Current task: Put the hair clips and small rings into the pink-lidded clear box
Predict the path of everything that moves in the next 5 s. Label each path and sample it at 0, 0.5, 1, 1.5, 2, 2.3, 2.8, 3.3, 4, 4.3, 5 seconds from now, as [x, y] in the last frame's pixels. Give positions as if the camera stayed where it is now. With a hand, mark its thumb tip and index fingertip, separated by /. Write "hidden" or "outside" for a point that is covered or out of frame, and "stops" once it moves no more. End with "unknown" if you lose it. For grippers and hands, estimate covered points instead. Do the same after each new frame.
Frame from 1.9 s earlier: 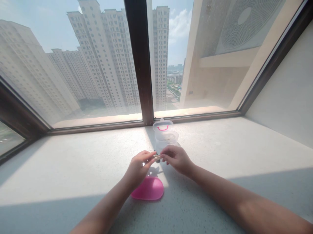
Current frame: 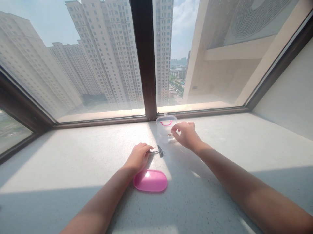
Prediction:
black snap hair clip: [155, 153] [151, 143] [147, 142] [151, 147] stops
black snap hair clip: [160, 151] [158, 151] [162, 143] [159, 149] stops
left hand: [149, 152]/[154, 151] [148, 148]/[149, 149] [149, 147]/[147, 148] [153, 152]/[150, 141] [154, 153]/[153, 140] stops
right hand: [173, 131]/[174, 133] [156, 155]/[162, 154] [164, 149]/[165, 150] [161, 155]/[158, 150] [159, 153]/[163, 151] [160, 154]/[162, 151] stops

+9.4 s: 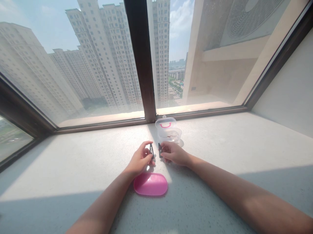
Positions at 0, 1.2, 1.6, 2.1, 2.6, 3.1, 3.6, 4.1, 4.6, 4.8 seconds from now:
left hand: [153, 155]/[153, 144] [153, 156]/[153, 143] [155, 156]/[153, 141] [154, 156]/[153, 141] [154, 155]/[154, 142] [154, 155]/[155, 143] [155, 155]/[152, 143] [156, 157]/[159, 154] [157, 160]/[162, 159] [159, 159]/[161, 160]
right hand: [162, 155]/[160, 152] [161, 155]/[158, 146] [161, 155]/[158, 145] [162, 156]/[157, 144] [162, 156]/[157, 144] [162, 156]/[157, 145] [161, 156]/[157, 142] [159, 158]/[155, 141] [160, 159]/[156, 141] [160, 158]/[156, 143]

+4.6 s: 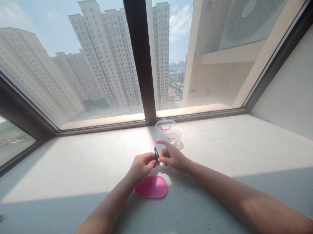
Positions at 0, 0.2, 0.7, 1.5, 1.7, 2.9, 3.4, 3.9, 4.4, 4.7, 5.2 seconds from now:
black snap hair clip: [156, 153] [156, 153] [157, 155] [157, 156] [157, 152] [166, 140] [166, 140] [162, 142] [157, 145] [156, 147] hidden
black snap hair clip: [157, 154] [157, 154] [158, 155] [158, 156] [158, 152] [167, 140] [167, 140] [163, 142] [158, 145] [157, 147] hidden
pink oval tray: [151, 187] [151, 187] [151, 187] [151, 187] [151, 187] [151, 187] [152, 187] [153, 182] [146, 147] [148, 142] [157, 138]
clear box with pink handle: [168, 136] [168, 136] [168, 136] [168, 136] [168, 136] [170, 137] [170, 137] [167, 138] [163, 142] [160, 143] [161, 145]
left hand: [157, 162]/[161, 161] [159, 161]/[161, 162] [157, 161]/[160, 162] [154, 159]/[156, 157] [151, 155]/[153, 154] [149, 155]/[151, 158] [151, 196]/[152, 177] [150, 193]/[153, 182] [147, 154]/[147, 142] [151, 147]/[151, 138] [158, 145]/[155, 134]
right hand: [159, 161]/[156, 143] [159, 161]/[156, 146] [159, 164]/[157, 159] [162, 155]/[161, 155] [166, 150]/[163, 151] [174, 145]/[172, 144] [174, 144]/[171, 140] [174, 148]/[170, 148] [172, 149]/[169, 149] [172, 150]/[168, 150] [173, 149]/[173, 147]

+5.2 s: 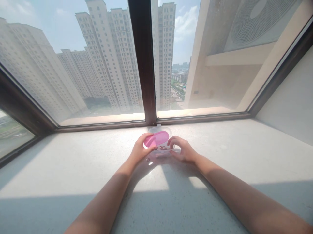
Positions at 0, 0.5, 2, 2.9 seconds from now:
pink oval tray: [156, 139] [160, 142] stops
left hand: [157, 147]/[154, 135] [160, 149]/[160, 140] [157, 149]/[157, 140] [156, 147]/[158, 144]
right hand: [172, 152]/[172, 150] [172, 148]/[170, 140] [172, 147]/[169, 145] [171, 149]/[165, 145]

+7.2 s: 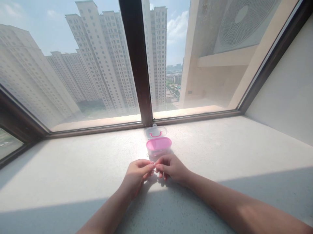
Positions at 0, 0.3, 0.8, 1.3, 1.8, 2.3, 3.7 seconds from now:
right hand: [155, 166]/[156, 170] [155, 166]/[156, 169] [159, 161]/[159, 165] stops

